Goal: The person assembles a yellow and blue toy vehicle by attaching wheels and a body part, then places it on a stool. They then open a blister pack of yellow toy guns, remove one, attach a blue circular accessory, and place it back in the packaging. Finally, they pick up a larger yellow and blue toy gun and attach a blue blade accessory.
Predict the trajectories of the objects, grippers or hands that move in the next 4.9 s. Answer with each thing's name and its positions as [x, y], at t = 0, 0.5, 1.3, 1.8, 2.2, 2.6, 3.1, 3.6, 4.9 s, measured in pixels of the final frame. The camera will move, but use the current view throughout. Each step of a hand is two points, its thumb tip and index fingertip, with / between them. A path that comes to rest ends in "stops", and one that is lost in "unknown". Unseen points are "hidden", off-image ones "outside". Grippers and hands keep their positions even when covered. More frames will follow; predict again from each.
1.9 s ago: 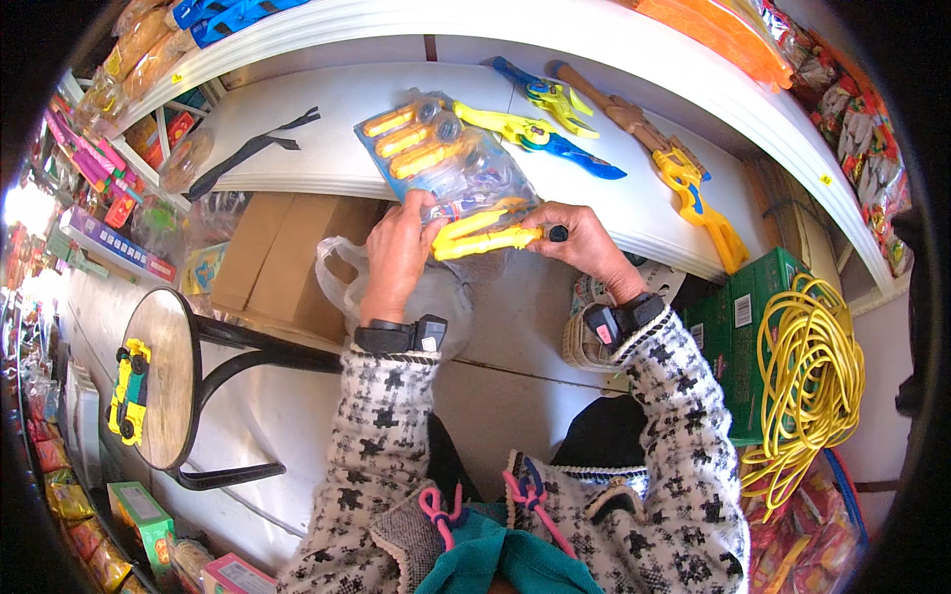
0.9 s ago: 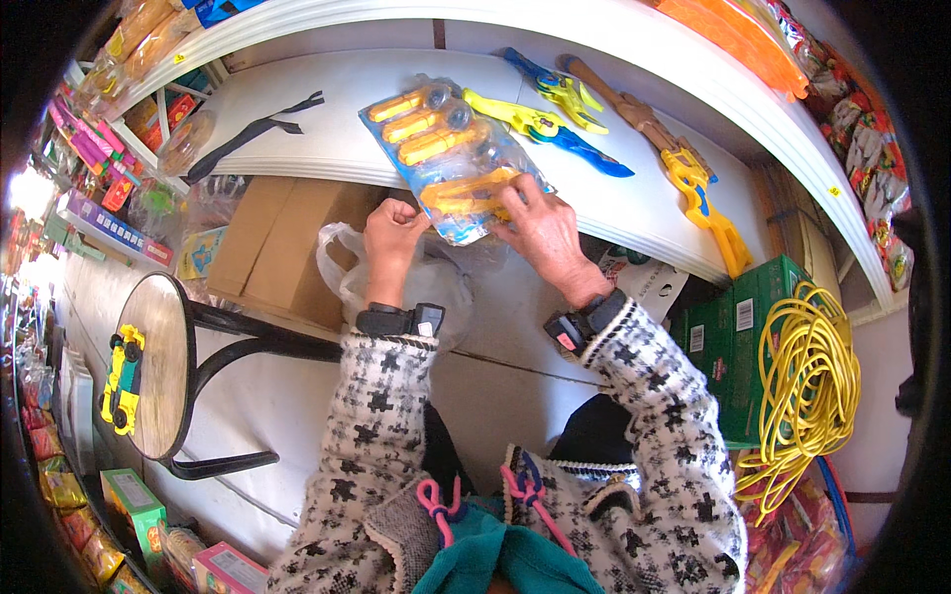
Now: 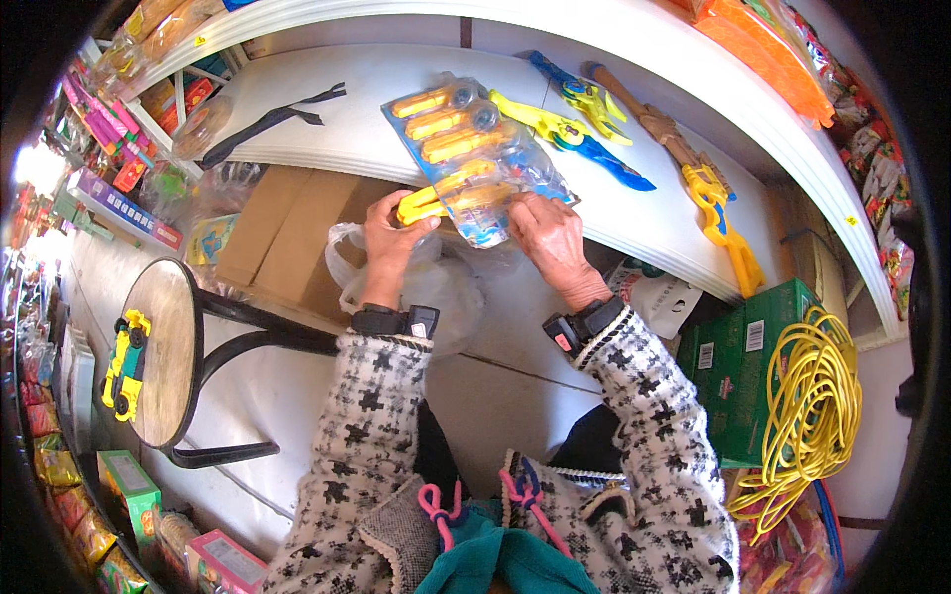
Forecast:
yellow toy launcher: [446, 193] [444, 191] [468, 174] [473, 207] [485, 207] [483, 204] [468, 220] [441, 237] [481, 224]
left hand: [434, 221]/[412, 195] [433, 213]/[408, 192] [465, 207]/[471, 173] [456, 176]/[456, 164] [458, 172]/[464, 161] [458, 170]/[463, 158] [451, 192]/[457, 172] [450, 217]/[413, 194] [448, 179]/[489, 176]
right hand: [517, 225]/[519, 217] [516, 225]/[518, 219] [513, 234]/[510, 222] [513, 243]/[503, 210] [532, 210]/[533, 194] [530, 197]/[532, 190] [517, 193]/[520, 201] [495, 191]/[499, 152] [528, 217]/[508, 202]

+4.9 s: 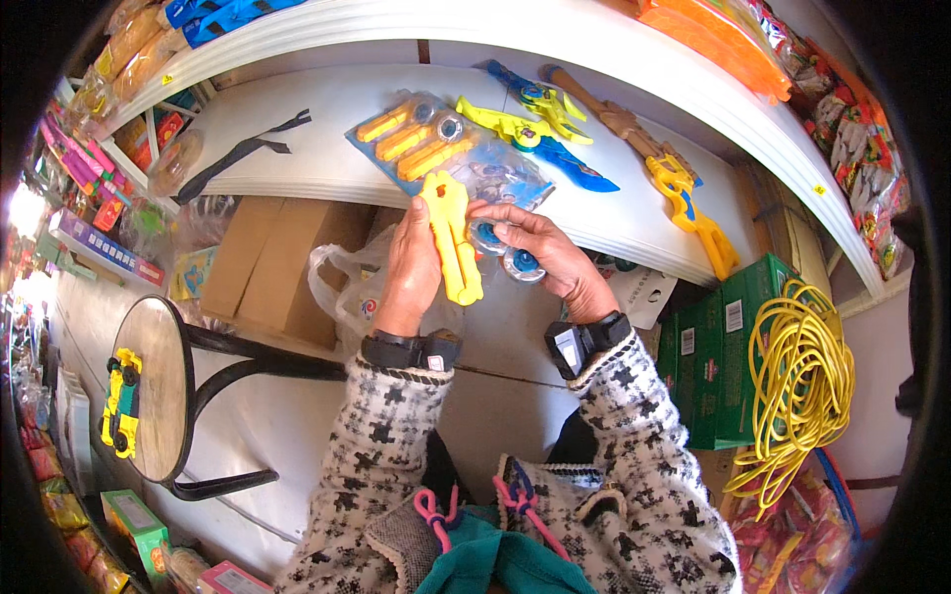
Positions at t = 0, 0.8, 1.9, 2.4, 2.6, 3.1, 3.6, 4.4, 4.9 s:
yellow toy launcher: [452, 238] [475, 248] [475, 238] [472, 232] [471, 234] [463, 236] [462, 237] [494, 296] [494, 295]
blue and silver spinning top: [487, 236] [506, 233] [500, 227] [496, 226] [496, 227] [480, 230] [484, 226] [518, 263] [518, 263]
blue and silver spinning top: [523, 264] [544, 242] [537, 245] [534, 248] [535, 247] [525, 236] [526, 237] [557, 261] [562, 264]
left hand: [416, 198]/[456, 190] [450, 205]/[485, 201] [444, 199]/[482, 193] [445, 199]/[481, 190] [442, 201]/[479, 192] [426, 203]/[463, 191] [422, 201]/[456, 186] [486, 231]/[522, 251] [493, 229]/[526, 248]
right hand: [495, 227]/[476, 214] [518, 234]/[518, 217] [511, 228]/[512, 211] [507, 227]/[510, 212] [508, 229]/[509, 213] [490, 243]/[494, 217] [488, 247]/[494, 210] [518, 233]/[516, 238] [524, 236]/[510, 228]

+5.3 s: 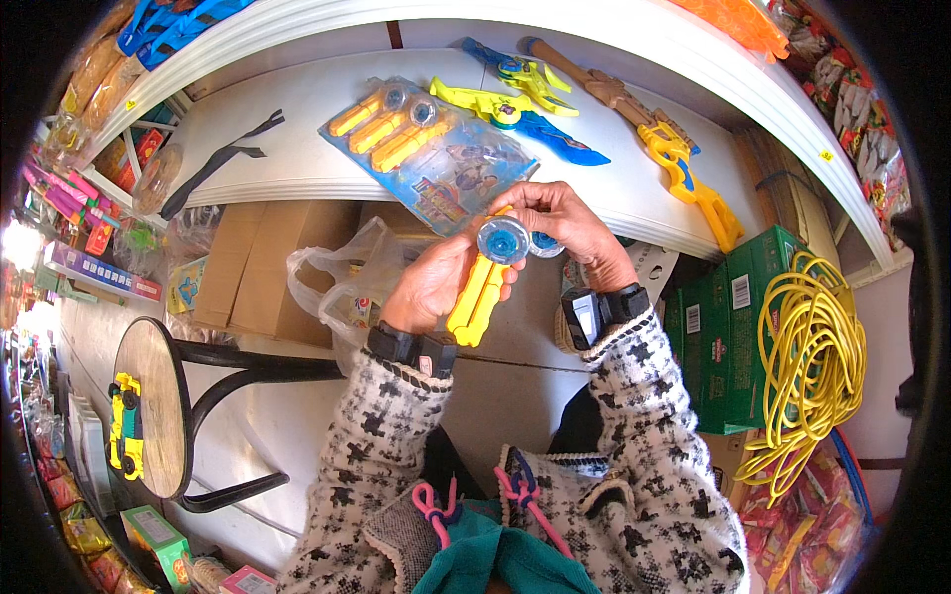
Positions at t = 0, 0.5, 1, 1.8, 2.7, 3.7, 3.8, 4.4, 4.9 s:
clear and blue blister pack of yellow toys: [428, 153] [428, 153] [428, 153] [428, 153] [423, 153] [413, 149] [412, 150] [408, 154] [410, 158]
yellow toy launcher: [481, 285] [484, 287] [495, 232] [433, 251] [357, 265] [385, 272] [388, 272] [419, 244] [420, 213]
blue and silver spinning top: [504, 241] [502, 253] [523, 194] [450, 215] [366, 229] [406, 241] [410, 242] [441, 219] [442, 192]
blue and silver spinning top: [545, 242] [554, 257] [568, 223] [508, 250] hidden hidden hidden hidden hidden
left hand: [475, 221]/[512, 234] [478, 219]/[521, 235] [458, 219]/[457, 200] [433, 278]/[411, 250] [365, 291]/[342, 271] [387, 296]/[367, 272] [390, 296]/[370, 271] [421, 265]/[405, 244] [420, 233]/[399, 215]
right hand: [507, 218]/[494, 213] [526, 265]/[490, 215] [542, 223]/[528, 172] [474, 246]/[466, 199] [490, 201]/[476, 185] [489, 165]/[468, 137] [486, 163]/[465, 137] [467, 160]/[465, 151] [470, 161]/[465, 150]

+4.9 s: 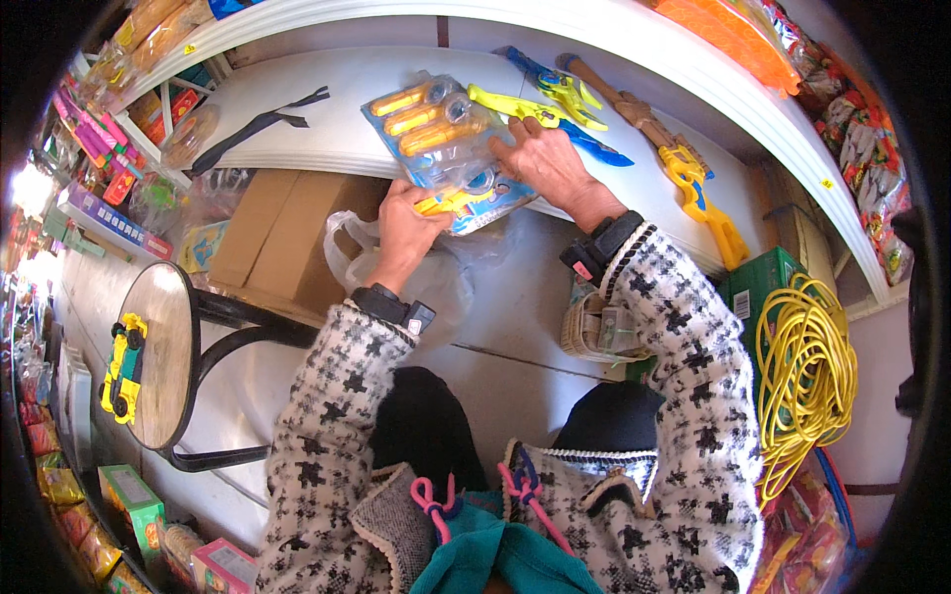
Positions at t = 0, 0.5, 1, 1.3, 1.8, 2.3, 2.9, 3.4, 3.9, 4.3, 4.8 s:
yellow toy launcher: [453, 199] [451, 185] [450, 186] [449, 186] [447, 183] [455, 185] [459, 179] [456, 178] [458, 178] [454, 177] [451, 174]
blue and silver spinning top: [478, 181] [504, 326] [513, 377] [503, 384] [496, 225] [494, 209] [491, 193] [503, 173] [506, 148] [493, 151] [487, 150]
blue and silver spinning top: hidden hidden hidden hidden hidden [515, 232] [508, 220] [503, 212] [511, 190] [506, 186] [498, 180]
left hand: [452, 218]/[433, 198] [445, 207]/[431, 187] [440, 211]/[430, 192] [444, 209]/[429, 192] [443, 207]/[428, 189] [442, 209]/[432, 183] [446, 203]/[428, 177] [446, 202]/[429, 180] [443, 203]/[429, 181] [439, 198]/[426, 180] [441, 191]/[425, 175]
right hand: [508, 156]/[505, 146] [511, 177]/[500, 148] [521, 387]/[512, 358] [505, 395]/[497, 371] [478, 247]/[494, 201] [482, 235]/[497, 187] [483, 196]/[480, 195] [493, 178]/[494, 166] [499, 163]/[508, 134] [494, 159]/[501, 142] [484, 150]/[494, 153]

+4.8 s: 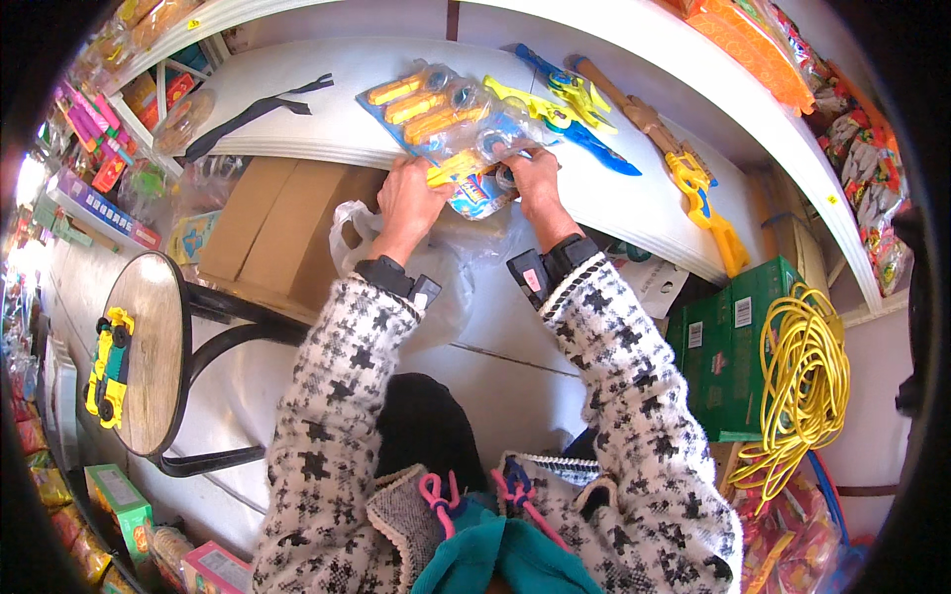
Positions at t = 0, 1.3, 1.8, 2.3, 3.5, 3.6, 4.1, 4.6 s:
yellow toy launcher: [458, 168] [450, 161] [446, 163] [445, 165] [444, 164] [444, 164] [453, 147] [460, 141]
blue and silver spinning top: [496, 146] [477, 144] stops
left hand: [448, 185]/[431, 168] [450, 176]/[436, 161] [453, 178]/[438, 160] [456, 178]/[439, 155] [447, 178]/[433, 159] [446, 180]/[432, 159] [443, 173]/[428, 154] [451, 167]/[430, 136]
right hand: [493, 145]/[501, 149] [492, 167]/[489, 145] [482, 166]/[480, 136] [481, 146]/[495, 158] [482, 177]/[497, 171] [469, 211]/[483, 184] [485, 214]/[475, 199] [489, 219]/[470, 203]

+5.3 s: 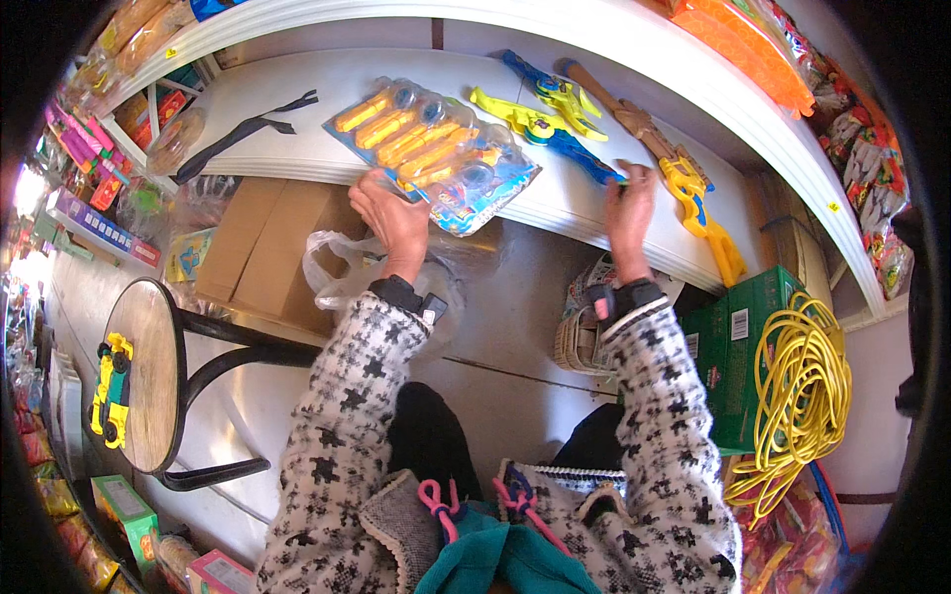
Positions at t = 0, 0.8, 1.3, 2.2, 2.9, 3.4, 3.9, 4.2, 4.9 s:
blue and silver spinning top: [475, 177] [475, 177] [475, 177] [473, 195] hidden hidden hidden hidden [468, 133]
blue and silver spinning top: [624, 181] [648, 193] stops
left hand: [430, 189]/[380, 169] [439, 194]/[393, 143] [439, 196]/[397, 148] [431, 184]/[409, 160] stops
right hand: [615, 183]/[619, 163] [502, 204]/[503, 199] [502, 193]/[499, 185] [475, 201]/[479, 171] [467, 168]/[480, 158] [469, 157]/[482, 152] [476, 156]/[481, 168] [496, 151]/[500, 158] [483, 132]/[482, 132]

